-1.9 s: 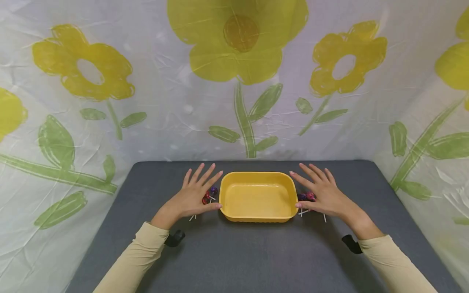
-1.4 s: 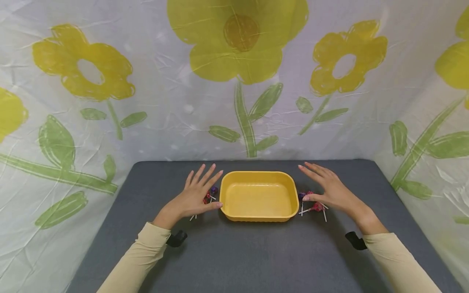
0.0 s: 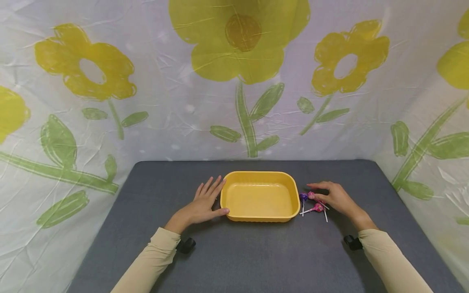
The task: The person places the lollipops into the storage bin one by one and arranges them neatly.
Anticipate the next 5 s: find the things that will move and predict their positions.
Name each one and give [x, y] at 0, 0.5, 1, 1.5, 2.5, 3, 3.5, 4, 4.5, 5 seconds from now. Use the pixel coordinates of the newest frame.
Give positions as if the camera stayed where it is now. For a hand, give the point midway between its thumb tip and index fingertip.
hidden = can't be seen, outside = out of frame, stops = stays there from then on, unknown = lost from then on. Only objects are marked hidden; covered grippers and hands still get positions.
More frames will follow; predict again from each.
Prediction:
pink lollipop with white stick: [313, 197] [313, 197] [313, 197] [312, 196] [311, 187] [304, 183] [299, 181] [292, 180] [283, 179] [274, 178]
right hand: [304, 191] [303, 192] [303, 194] [303, 194] [302, 184] [295, 180] [290, 179] [282, 178] [274, 177] [265, 174]

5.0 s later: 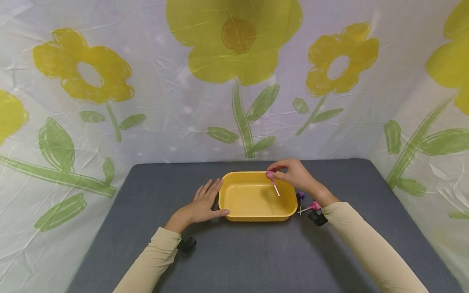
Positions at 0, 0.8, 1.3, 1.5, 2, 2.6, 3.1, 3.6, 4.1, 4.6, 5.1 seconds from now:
pink lollipop with white stick: [271, 177] [255, 175] [246, 172] [244, 170] [241, 172] [240, 172] [237, 177] [237, 182] [238, 188] [236, 191] [234, 192]
right hand: [263, 174] [247, 172] [240, 168] [239, 167] [237, 168] [236, 168] [232, 172] [231, 179] [232, 184] [231, 187] [229, 189]

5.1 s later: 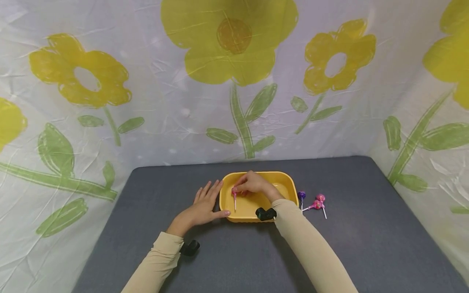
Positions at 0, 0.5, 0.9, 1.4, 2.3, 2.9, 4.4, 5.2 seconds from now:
right hand: [229, 189] [227, 190] [226, 191] [225, 191] [227, 189] [235, 183] [310, 183] [313, 195]

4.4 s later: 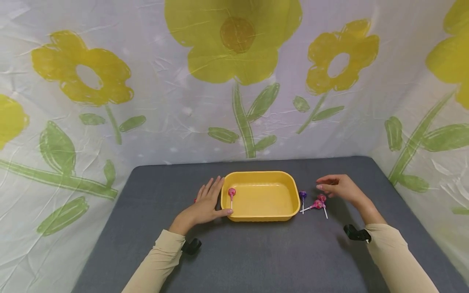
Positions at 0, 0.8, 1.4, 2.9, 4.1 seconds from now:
pink lollipop with white stick: [322, 199] [322, 199] [322, 200] [311, 183] [280, 166]
right hand: [312, 183] [314, 195] [314, 195] [303, 179] [273, 162]

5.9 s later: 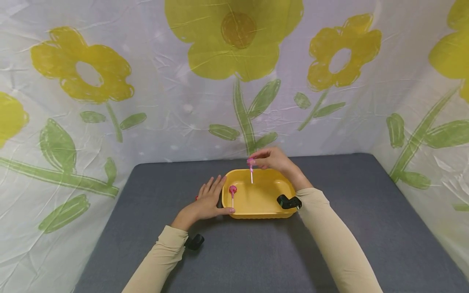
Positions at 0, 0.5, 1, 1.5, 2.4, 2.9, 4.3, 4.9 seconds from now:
pink lollipop with white stick: [251, 164] [247, 169] [246, 173] [245, 175] [245, 180] [244, 184] [240, 191] [240, 191]
right hand: [245, 160] [241, 165] [240, 168] [240, 172] [239, 176] [238, 181] [235, 187] [235, 188]

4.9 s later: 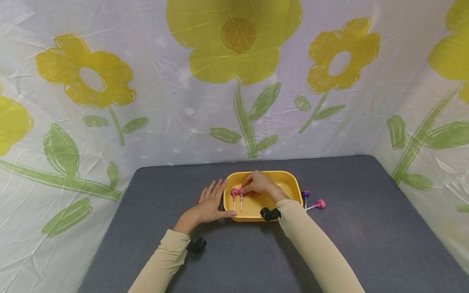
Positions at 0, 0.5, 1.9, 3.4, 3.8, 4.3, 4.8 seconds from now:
right hand: [237, 190] [237, 189] [237, 190] [240, 185] [260, 173] [308, 173] [317, 195]

